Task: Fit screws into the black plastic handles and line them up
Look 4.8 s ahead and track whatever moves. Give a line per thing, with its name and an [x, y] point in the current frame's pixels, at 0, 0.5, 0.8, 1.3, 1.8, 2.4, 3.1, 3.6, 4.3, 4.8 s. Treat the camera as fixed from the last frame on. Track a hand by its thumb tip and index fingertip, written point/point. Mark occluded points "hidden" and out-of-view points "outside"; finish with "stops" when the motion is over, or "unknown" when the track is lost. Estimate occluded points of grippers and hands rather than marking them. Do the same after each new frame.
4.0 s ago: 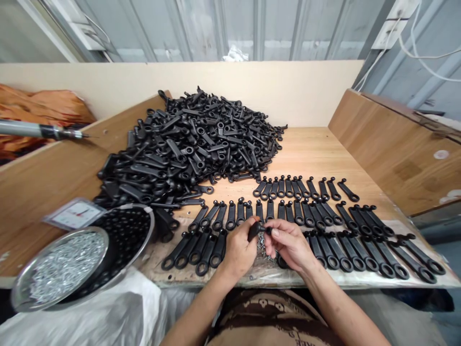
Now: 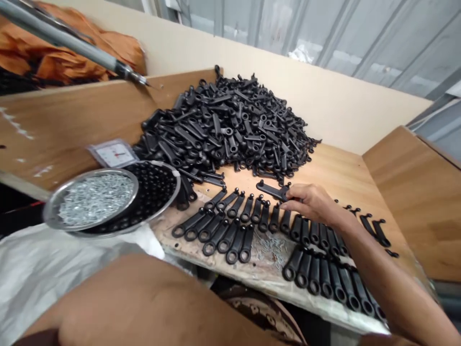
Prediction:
black plastic handle: [272, 190] [296, 207] [198, 206] [20, 269] [81, 258] [158, 245] [327, 242] [309, 244] [307, 242] [310, 247]
small black ball knob: hidden hidden hidden hidden hidden hidden [315, 236] [295, 241] [295, 239] hidden
right hand: [280, 206]/[286, 207] [292, 215]/[292, 225] [238, 208]/[234, 219] [151, 206]/[156, 209] [148, 201]/[151, 202] [215, 229]/[209, 203] [316, 244]/[315, 234] [291, 247]/[289, 236] [298, 243]/[289, 237] [305, 243]/[294, 242]

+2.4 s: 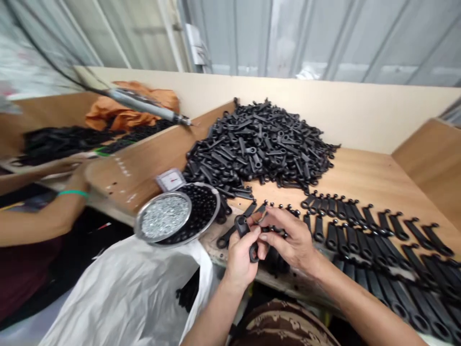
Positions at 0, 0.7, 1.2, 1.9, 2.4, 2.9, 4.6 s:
black plastic handle: [246, 237] [309, 237] [305, 241] [311, 242] [316, 250] [316, 249] outside
small black ball knob: hidden [360, 238] [340, 243] [339, 243] hidden hidden hidden
left hand: [262, 227]/[263, 217] [350, 241]/[343, 230] [318, 242]/[324, 232] [323, 244]/[327, 233] [322, 250]/[328, 235] [324, 248]/[326, 234] [365, 277]/[366, 270]
right hand: [267, 232]/[265, 209] [362, 247]/[360, 236] [337, 249]/[333, 238] [343, 246]/[332, 241] [350, 246]/[338, 245] [350, 245]/[338, 246] unknown

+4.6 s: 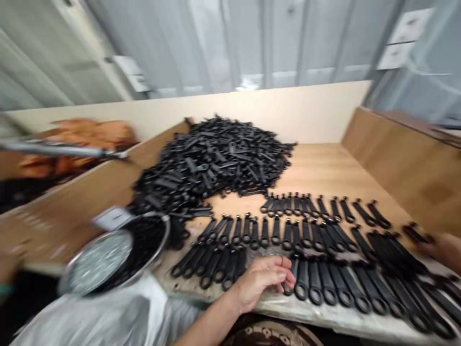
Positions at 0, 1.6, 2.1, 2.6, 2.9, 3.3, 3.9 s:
black plastic handle: [202, 213] [202, 213] [202, 213] [221, 199] [231, 283] [266, 274] [278, 272]
small black ball knob: hidden hidden hidden hidden hidden [305, 272] [293, 271]

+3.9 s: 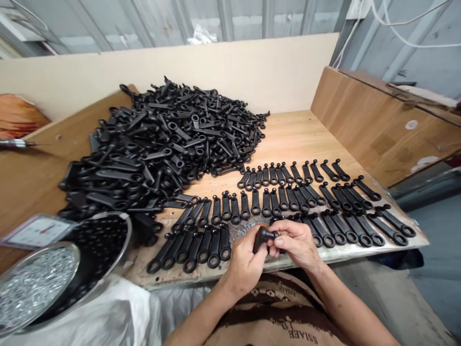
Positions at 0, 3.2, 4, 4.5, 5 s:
black plastic handle: [178, 198] [178, 198] [176, 190] [146, 265] [171, 254]
right hand: [275, 242]/[270, 233] [206, 194]/[206, 195] [183, 198]/[186, 196] [219, 187]/[219, 188] [227, 188]/[226, 192]

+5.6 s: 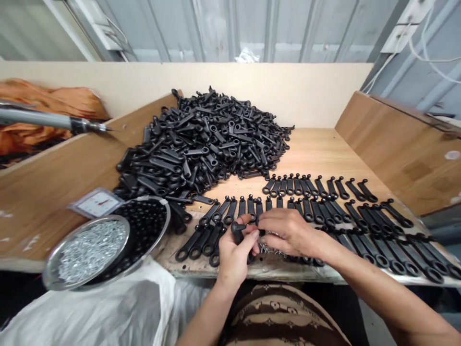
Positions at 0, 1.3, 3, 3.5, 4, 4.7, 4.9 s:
black plastic handle: [240, 235] [264, 237] hidden hidden hidden hidden hidden
small black ball knob: [261, 232] [273, 234] hidden hidden hidden hidden hidden
left hand: [257, 230]/[248, 218] [265, 237]/[269, 219] [277, 252]/[277, 240] unknown
right hand: [263, 236]/[258, 238] [275, 236]/[267, 233] [340, 166]/[339, 164] [253, 187]/[251, 188] [255, 201]/[252, 201] [206, 202]/[210, 201] [208, 203]/[209, 203]

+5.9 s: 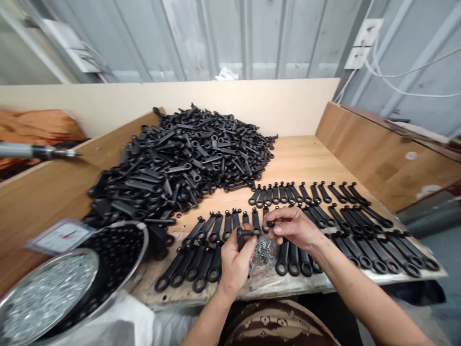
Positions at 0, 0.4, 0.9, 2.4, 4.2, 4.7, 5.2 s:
black plastic handle: [243, 238] [280, 236] [271, 241] [293, 248] hidden hidden hidden
black plastic handle: hidden hidden hidden hidden [161, 222] [161, 222] [172, 214]
small black ball knob: [271, 224] [307, 231] [286, 236] hidden hidden hidden hidden
left hand: [253, 237]/[252, 234] [294, 239]/[294, 237] [274, 241]/[275, 229] [298, 250]/[293, 223] unknown
right hand: [273, 230]/[267, 220] [313, 232]/[302, 226] [290, 237]/[283, 234] [307, 239]/[297, 242] [240, 210]/[241, 212] [184, 221]/[185, 223] [182, 217]/[186, 217]

